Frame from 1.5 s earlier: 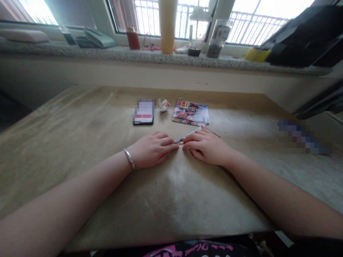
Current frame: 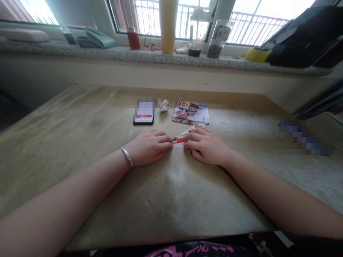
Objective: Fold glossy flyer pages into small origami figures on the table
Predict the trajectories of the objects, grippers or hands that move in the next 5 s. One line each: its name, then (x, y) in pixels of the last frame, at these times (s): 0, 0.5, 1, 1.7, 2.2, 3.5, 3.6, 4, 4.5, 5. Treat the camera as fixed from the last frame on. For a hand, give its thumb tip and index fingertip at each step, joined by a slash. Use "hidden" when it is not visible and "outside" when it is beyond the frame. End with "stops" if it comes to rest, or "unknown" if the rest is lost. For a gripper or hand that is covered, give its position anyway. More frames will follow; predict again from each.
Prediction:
left hand: (168, 149)/(173, 148) (171, 153)/(178, 149) (170, 154)/(180, 148) (170, 154)/(180, 149) (170, 154)/(179, 149) (161, 149)/(168, 151) (161, 149)/(169, 150) (167, 147)/(170, 149) (169, 152)/(174, 138) (170, 152)/(176, 140)
right hand: (190, 149)/(184, 149) (188, 147)/(183, 147) (190, 147)/(186, 148) (197, 146)/(196, 148) (203, 146)/(200, 149) (212, 145)/(209, 148) (209, 143)/(206, 145) (196, 143)/(188, 137) (193, 141)/(183, 135) (200, 131)/(196, 141)

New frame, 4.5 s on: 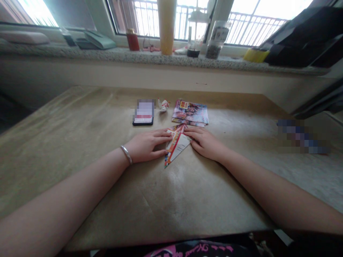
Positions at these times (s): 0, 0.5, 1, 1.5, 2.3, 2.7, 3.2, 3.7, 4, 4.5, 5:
colorful glossy square flyer sheet: (178, 143) (178, 143) (178, 147) (177, 148) (176, 147) (176, 147) (175, 145) (176, 137) (178, 134) stops
left hand: (168, 152)/(173, 139) (169, 152)/(175, 140) (170, 152)/(176, 133) (169, 145)/(176, 129) (156, 149)/(160, 149) (154, 147)/(154, 147) (155, 149)/(156, 147) (155, 148)/(155, 147) (161, 139)/(156, 141) (162, 140)/(154, 140) (156, 140)/(154, 139)
right hand: (192, 141)/(182, 135) (199, 131)/(195, 141) (190, 152)/(185, 138) (191, 151)/(182, 138) (194, 148)/(186, 142) (199, 152)/(198, 149) (198, 148)/(191, 146) (200, 144)/(197, 147) (197, 140)/(198, 145) (192, 141)/(200, 143) (198, 140)/(199, 140)

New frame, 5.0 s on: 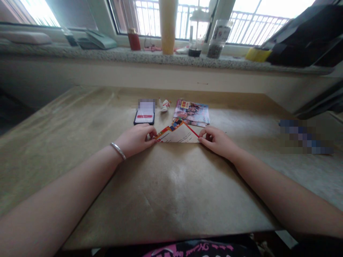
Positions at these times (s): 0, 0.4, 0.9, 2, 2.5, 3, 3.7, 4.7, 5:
left hand: (158, 140)/(155, 138) (152, 137)/(155, 132) (159, 142)/(162, 136) (164, 150)/(172, 144) (170, 167)/(172, 153) (172, 160)/(165, 156) (169, 148)/(163, 154) (166, 141)/(162, 142) (165, 140)/(164, 141)
right hand: (200, 139)/(200, 140) (198, 142)/(198, 143) (196, 146)/(193, 146) (187, 153)/(184, 152) (186, 152)/(184, 152) (186, 154)/(182, 155) (185, 154)/(181, 153) (187, 147)/(178, 146) (186, 147)/(179, 146)

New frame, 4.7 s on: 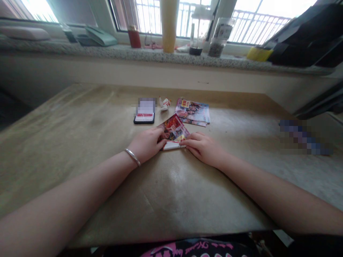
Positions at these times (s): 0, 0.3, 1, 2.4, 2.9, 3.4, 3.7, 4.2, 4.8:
left hand: (166, 140)/(162, 141) (165, 139)/(164, 139) (168, 146)/(169, 141) (170, 146)/(171, 141) (170, 147)/(172, 141) (173, 151)/(176, 141) (176, 154)/(181, 142) (176, 154)/(181, 143) (179, 155)/(184, 143)
right hand: (187, 146)/(179, 145) (187, 146)/(179, 145) (189, 144)/(182, 143) (189, 144)/(180, 142) (189, 144)/(180, 142) (190, 145)/(187, 145) (191, 144)/(187, 145) (196, 143)/(191, 144) (195, 143)/(188, 146)

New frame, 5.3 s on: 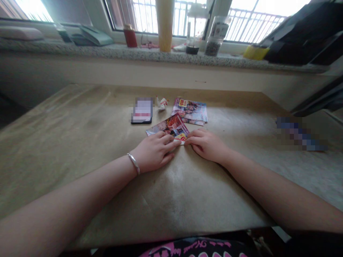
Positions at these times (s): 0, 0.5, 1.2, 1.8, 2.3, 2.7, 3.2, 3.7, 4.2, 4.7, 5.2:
left hand: (176, 155)/(182, 143) (176, 156)/(181, 144) (176, 157)/(180, 144) (176, 157)/(180, 144) (175, 157)/(180, 144) (175, 157)/(180, 144) (175, 156)/(182, 145) (173, 153)/(182, 145) (169, 154)/(178, 146) (169, 152)/(177, 147) (164, 151)/(174, 148)
right hand: (192, 144)/(184, 145) (192, 145)/(183, 145) (199, 146)/(190, 146) (205, 144)/(194, 146) (209, 142)/(199, 146) (205, 141)/(198, 142) (192, 146)/(185, 147) stops

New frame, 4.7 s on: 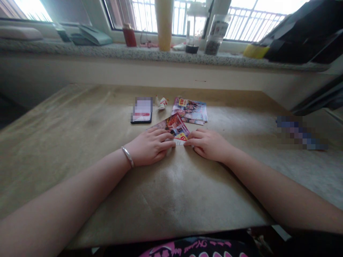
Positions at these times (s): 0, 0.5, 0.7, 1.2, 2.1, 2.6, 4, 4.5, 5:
colorful glossy square flyer sheet: (174, 129) (174, 130) (174, 130) (173, 131) (171, 133) (171, 133) (181, 136) (180, 134) (176, 138)
left hand: (168, 151)/(177, 146) (164, 151)/(173, 147) (164, 150)/(172, 148) (160, 147)/(167, 149) (149, 148)/(155, 152) (147, 148)/(153, 151) (159, 143)/(165, 142) (160, 142)/(164, 134) (166, 151)/(168, 136)
right hand: (194, 146)/(185, 146) (194, 146)/(184, 146) (193, 147)/(184, 146) (193, 146)/(184, 146) (196, 144)/(188, 146) (201, 143)/(196, 147) (203, 131)/(192, 126) (195, 137)/(192, 138) (189, 149)/(187, 150)

